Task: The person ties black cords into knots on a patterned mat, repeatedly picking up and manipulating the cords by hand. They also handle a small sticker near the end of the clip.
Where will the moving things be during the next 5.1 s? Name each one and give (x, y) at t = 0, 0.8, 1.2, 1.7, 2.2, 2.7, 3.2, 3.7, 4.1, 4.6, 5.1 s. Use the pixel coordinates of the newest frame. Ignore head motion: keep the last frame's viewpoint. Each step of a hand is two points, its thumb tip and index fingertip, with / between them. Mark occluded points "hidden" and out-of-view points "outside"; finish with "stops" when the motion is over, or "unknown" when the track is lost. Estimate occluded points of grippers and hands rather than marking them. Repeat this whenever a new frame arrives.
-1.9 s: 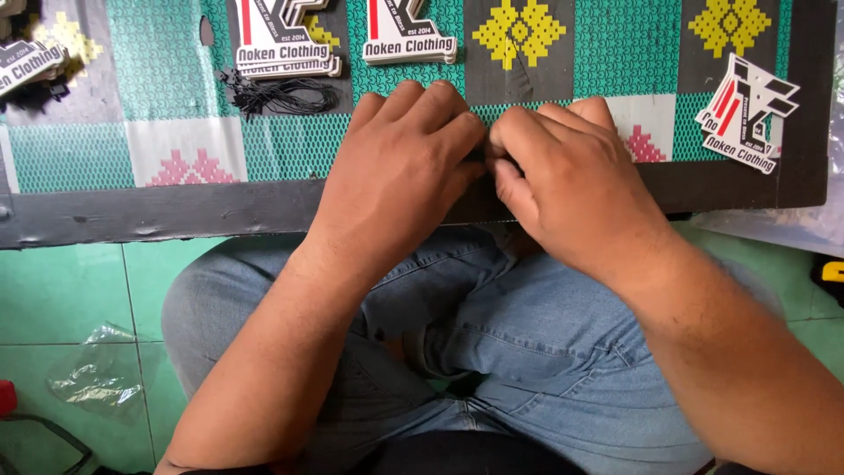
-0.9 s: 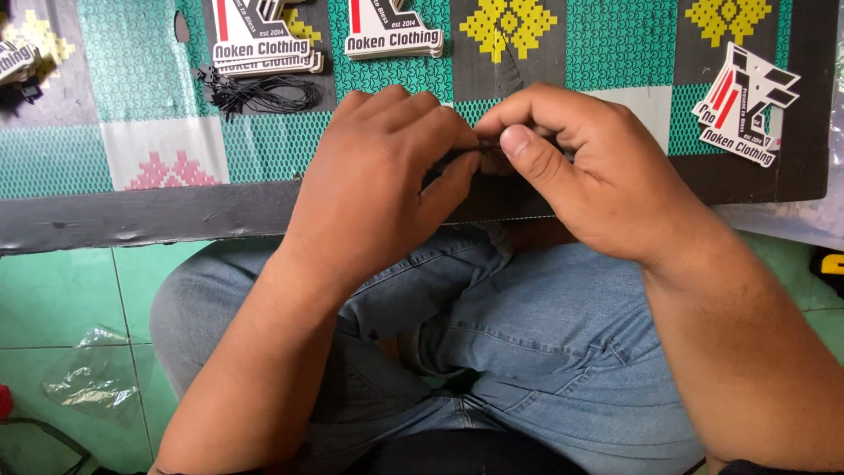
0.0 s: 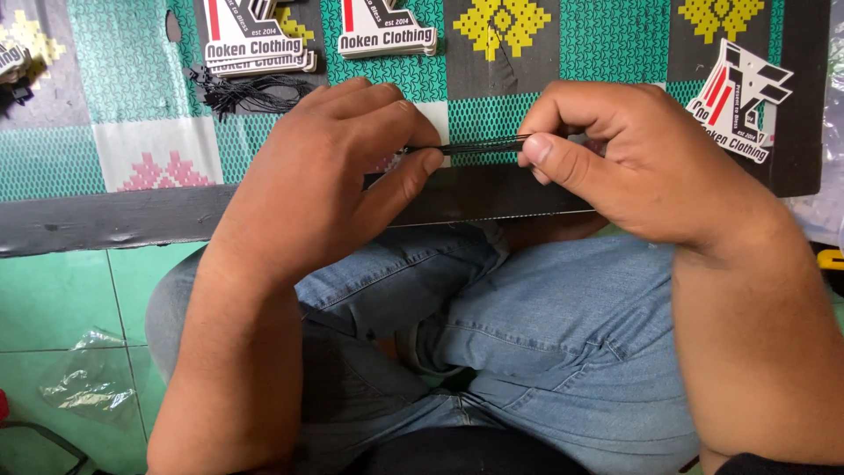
bundle of black cords: (481, 146) (482, 158) (476, 161) (520, 145) (508, 125) (498, 110) (481, 130) (469, 148) (457, 154) (470, 135) (477, 139)
left hand: (435, 152)/(427, 156) (422, 171)/(411, 185) (415, 168)/(442, 141) (498, 170)/(486, 179) (493, 150)/(524, 136) (491, 133)/(506, 110) (432, 110)/(473, 111) (455, 136)/(447, 139) (456, 164)/(439, 168) (460, 149)/(459, 155) (454, 129)/(459, 162)
right hand: (529, 143)/(528, 163) (552, 141)/(553, 163) (539, 152)/(548, 171) (547, 138)/(553, 153) (519, 124)/(506, 140) (494, 119)/(491, 137) (487, 129)/(484, 155) (477, 140)/(487, 179) (469, 147)/(482, 169) (485, 143)/(490, 132) (485, 143)/(493, 137)

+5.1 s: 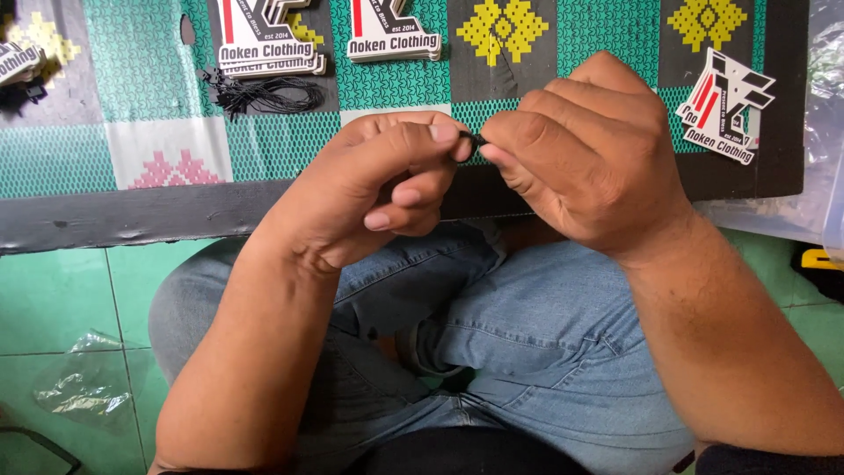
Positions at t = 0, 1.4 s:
bundle of black cords: (476, 139) (487, 117)
left hand: (454, 129)/(458, 160) (473, 120)/(476, 121)
right hand: (484, 142)/(491, 138) (497, 111)/(502, 111)

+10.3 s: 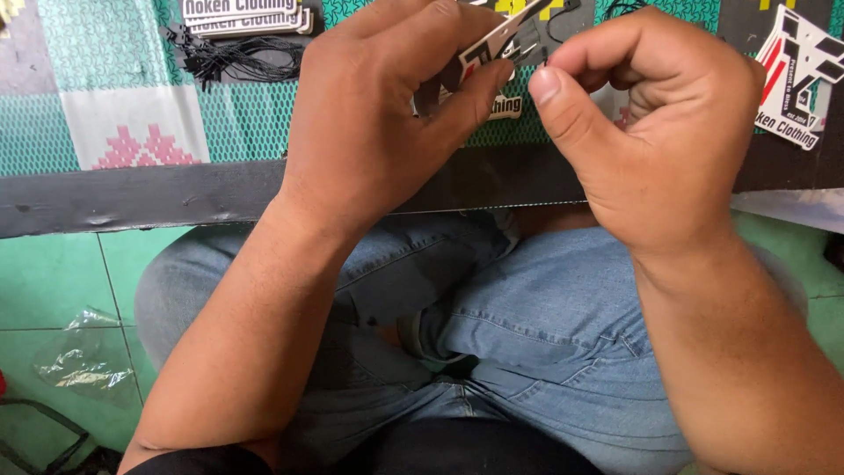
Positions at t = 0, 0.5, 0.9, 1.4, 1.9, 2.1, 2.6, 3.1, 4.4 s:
single Noken Clothing tag: (493, 45) (512, 67) (539, 68) (539, 64) (527, 76) (515, 81) (499, 99) (516, 98) (505, 74)
single black cord: (545, 61) (523, 77) (536, 65) (541, 54) hidden hidden hidden hidden (553, 65)
left hand: (503, 59)/(498, 46) (512, 68)/(514, 42) (517, 65)/(527, 46) (505, 70)/(528, 50) (503, 88)/(539, 50) (500, 89)/(539, 53) (501, 105)/(501, 98) (513, 104)/(507, 92) (501, 81)/(465, 84)
right hand: (540, 61)/(556, 72) (524, 78)/(534, 96) (534, 66)/(545, 88) (547, 55)/(561, 82) (539, 56)/(567, 4) (536, 58)/(534, 35) (526, 79)/(513, 75) (528, 88)/(524, 60) (573, 59)/(588, 62)

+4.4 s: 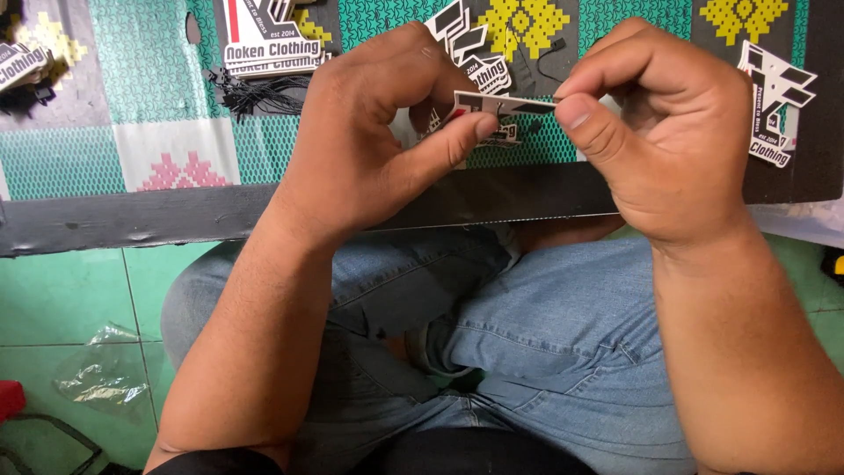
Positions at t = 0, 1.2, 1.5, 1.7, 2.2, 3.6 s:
single Noken Clothing tag: (498, 107) (512, 108) (522, 115) (508, 113) (512, 107) (500, 97)
single black cord: (541, 98) (525, 113) (520, 117) (508, 118) (512, 114) (497, 88)
left hand: (495, 113)/(465, 115) (513, 113)/(498, 112) (516, 122)/(501, 118) (504, 120)/(485, 120) (505, 115)/(490, 109) (478, 92)/(468, 97)
right hand: (558, 93)/(572, 95) (536, 149)/(555, 41) (499, 135)/(519, 107) (522, 118)/(535, 110) (493, 129)/(511, 117) (495, 139)/(504, 153)

